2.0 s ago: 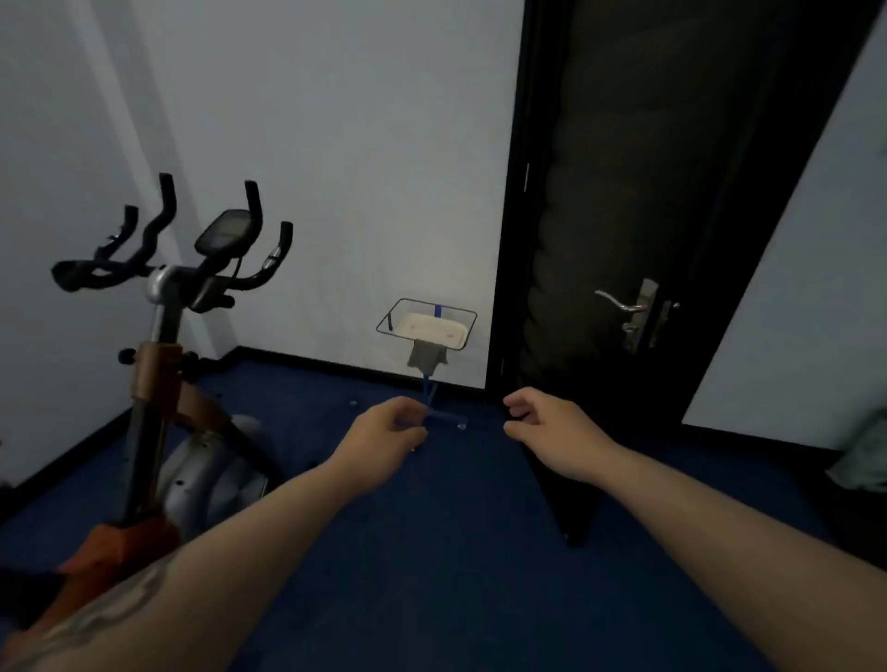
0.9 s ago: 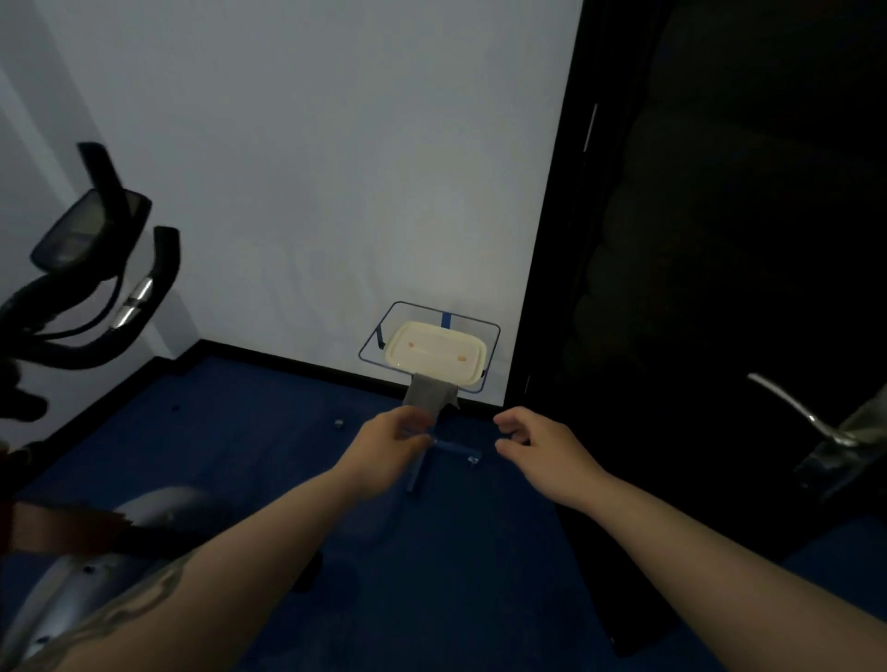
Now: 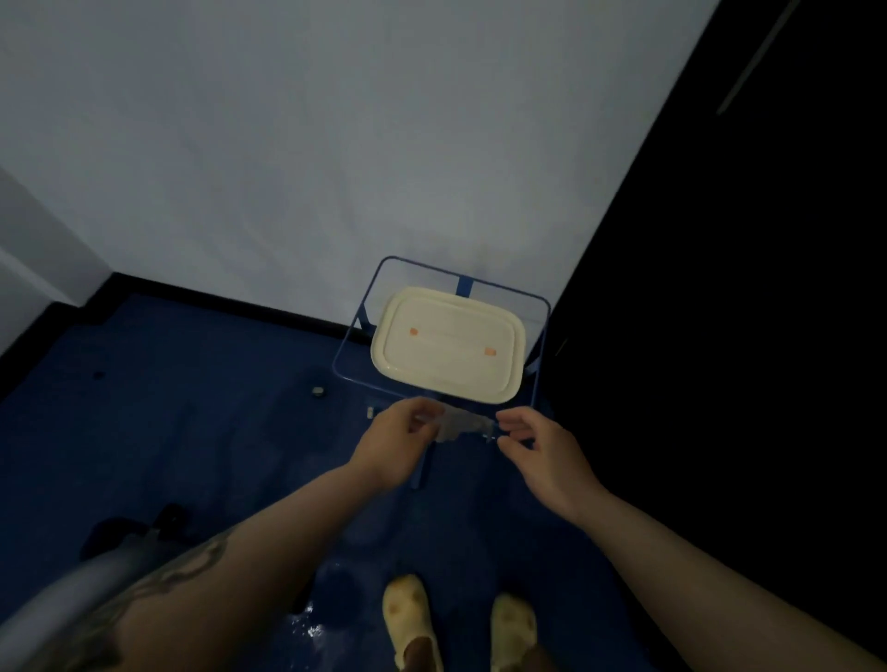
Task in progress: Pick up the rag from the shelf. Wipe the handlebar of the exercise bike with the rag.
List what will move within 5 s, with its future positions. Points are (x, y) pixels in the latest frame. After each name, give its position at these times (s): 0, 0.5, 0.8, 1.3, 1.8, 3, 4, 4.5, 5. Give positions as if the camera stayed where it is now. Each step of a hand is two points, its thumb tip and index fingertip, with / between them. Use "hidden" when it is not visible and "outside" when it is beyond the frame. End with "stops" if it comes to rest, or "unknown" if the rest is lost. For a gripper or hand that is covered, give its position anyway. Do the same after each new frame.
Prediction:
gray rag: (462, 424) (452, 420) (449, 423) (444, 402) (432, 438) hidden hidden hidden hidden
left hand: (434, 421)/(442, 410) (429, 407)/(437, 397) (429, 411)/(438, 402) (404, 401)/(414, 386) (368, 439)/(375, 415) unknown
right hand: (499, 438)/(492, 418) (467, 416)/(465, 405) (457, 418)/(462, 409) (453, 391)/(460, 396) (415, 434)/(428, 412) unknown

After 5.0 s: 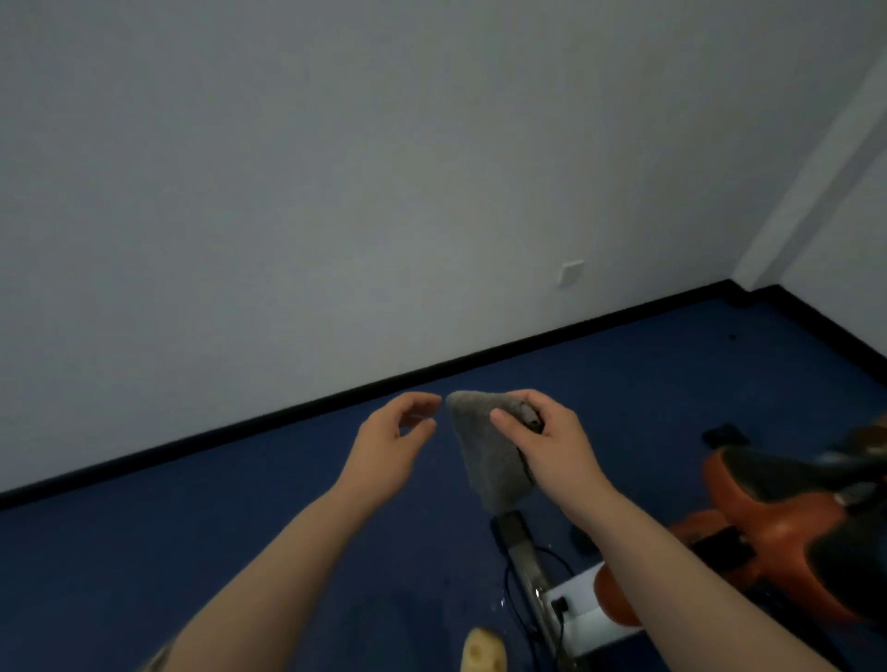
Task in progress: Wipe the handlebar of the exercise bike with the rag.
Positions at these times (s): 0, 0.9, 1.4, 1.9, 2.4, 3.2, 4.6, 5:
gray rag: (489, 443) (516, 240) (620, 226) (762, 204) outside outside outside outside
left hand: (428, 425)/(441, 404) (496, 224)/(508, 216) (606, 211)/(620, 202) (750, 187)/(770, 181) (883, 167)/outside outside outside outside
right hand: (493, 412)/(492, 413) (543, 222)/(534, 224) (652, 212)/(636, 214) (809, 188)/(795, 188) outside outside outside outside

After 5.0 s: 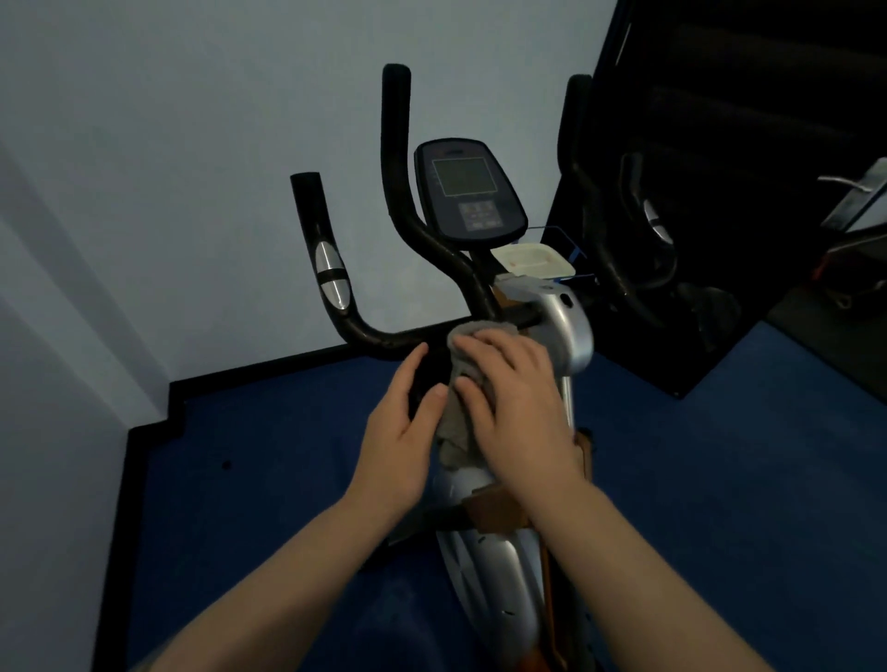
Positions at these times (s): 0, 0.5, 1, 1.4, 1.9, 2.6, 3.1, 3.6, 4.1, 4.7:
gray rag: (460, 388) (461, 387) (474, 381) (488, 386) (492, 392) (494, 379) (488, 374) (488, 371) (483, 369) (460, 365)
left hand: (441, 385)/(433, 340) (437, 393)/(433, 346) (434, 392)/(431, 346) (435, 359)/(457, 339) (433, 362)/(461, 346) (430, 362)/(460, 346) (429, 361)/(454, 347) (420, 362)/(451, 347) (420, 365)/(448, 357) (447, 385)/(455, 366)
right hand: (463, 380)/(459, 335) (454, 351)/(442, 320) (480, 357)/(481, 320) (502, 373)/(512, 340) (487, 392)/(546, 347) (483, 372)/(506, 337) (484, 348)/(488, 325) (488, 364)/(497, 339) (483, 366)/(485, 342) (453, 336)/(461, 335)

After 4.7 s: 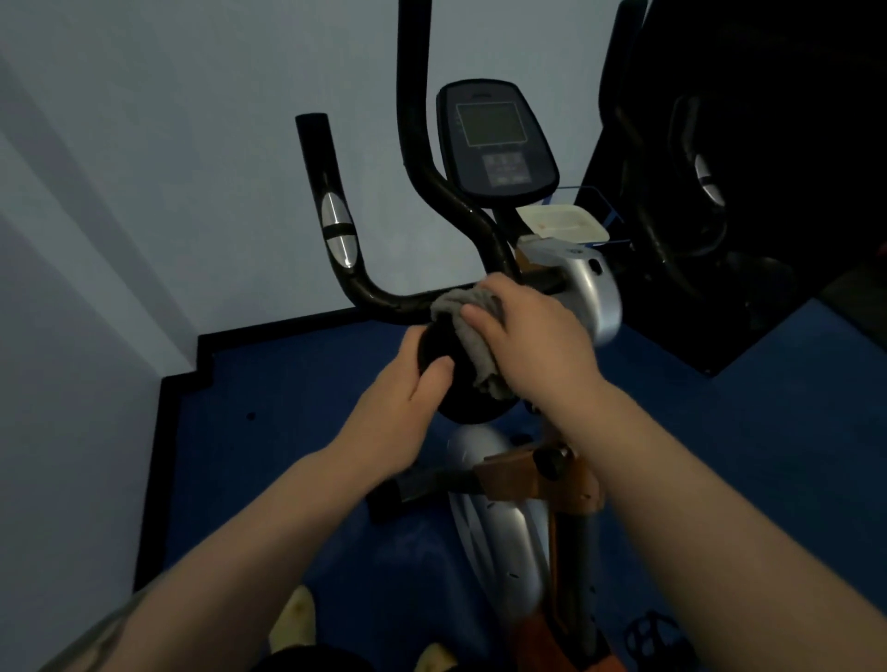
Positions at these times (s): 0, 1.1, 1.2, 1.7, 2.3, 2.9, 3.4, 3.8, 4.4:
gray rag: (471, 333) (518, 359) (536, 361) (484, 336) (463, 397) (559, 375) (525, 329) (517, 321) (525, 372)
left hand: (454, 354)/(465, 334) (438, 352)/(465, 323) (423, 338)/(455, 310) (420, 327)/(451, 303) (420, 346)/(447, 307) (440, 319)/(460, 301) (461, 312)/(492, 300) (454, 309)/(490, 301) (454, 309)/(489, 304)
right hand: (464, 300)/(474, 300) (536, 355)/(543, 338) (548, 364)/(569, 329) (472, 326)/(505, 287) (443, 378)/(434, 364) (589, 322)/(584, 300) (514, 321)/(520, 310) (532, 309)/(522, 305) (531, 356)/(534, 340)

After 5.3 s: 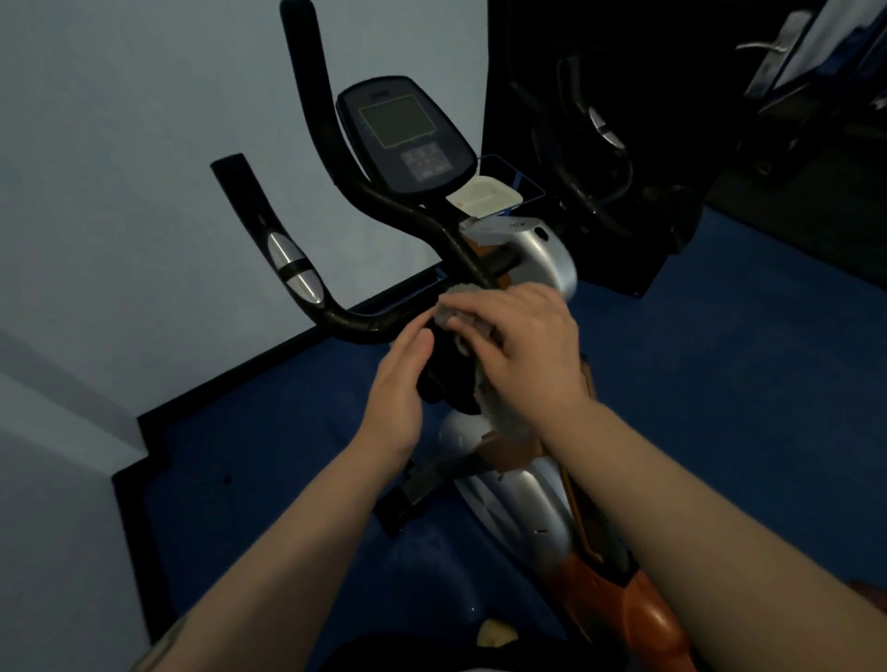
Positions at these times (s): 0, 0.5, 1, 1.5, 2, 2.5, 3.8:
gray rag: (474, 353) (469, 351) (457, 410) (456, 406) (454, 398) (436, 355) (485, 340)
left hand: (429, 330)/(452, 305) (429, 326)/(450, 307) (403, 331)/(451, 316) (403, 326)/(451, 317) (406, 325)/(448, 313) (408, 327)/(446, 318) (424, 291)/(464, 307)
right hand: (457, 316)/(447, 297) (464, 367)/(453, 339) (441, 337)/(430, 322) (447, 356)/(437, 338) (446, 349)/(438, 331) (440, 297)/(435, 284) (483, 284)/(489, 287)

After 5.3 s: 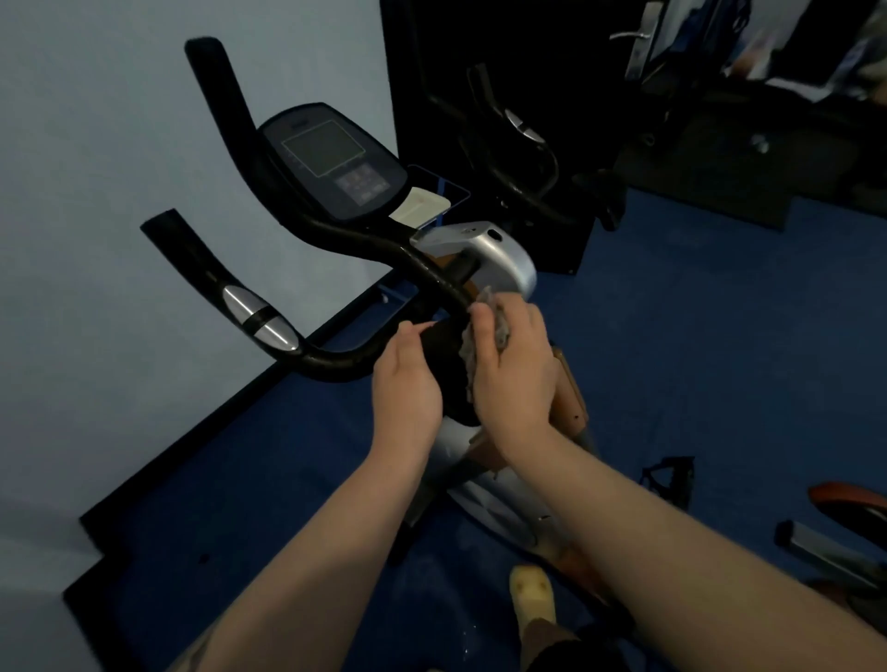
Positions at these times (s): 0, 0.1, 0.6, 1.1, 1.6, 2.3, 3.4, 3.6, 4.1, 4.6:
gray rag: (480, 333) (468, 315) (476, 337) (464, 269) (445, 281) (434, 276) (458, 292) (509, 334) (452, 298) (409, 278)
left hand: (403, 318)/(445, 317) (403, 319)/(442, 318) (399, 324)/(430, 333) (439, 301)/(450, 314) (428, 309)/(441, 323) stops
right hand: (484, 299)/(477, 311) (446, 308)/(451, 304) (457, 306)/(459, 310) (459, 262)/(448, 240) (437, 286)/(427, 277) (421, 262)/(418, 260) (442, 267)/(444, 262) (481, 340)/(478, 332) (439, 270)/(435, 269) (389, 240)/(389, 235)

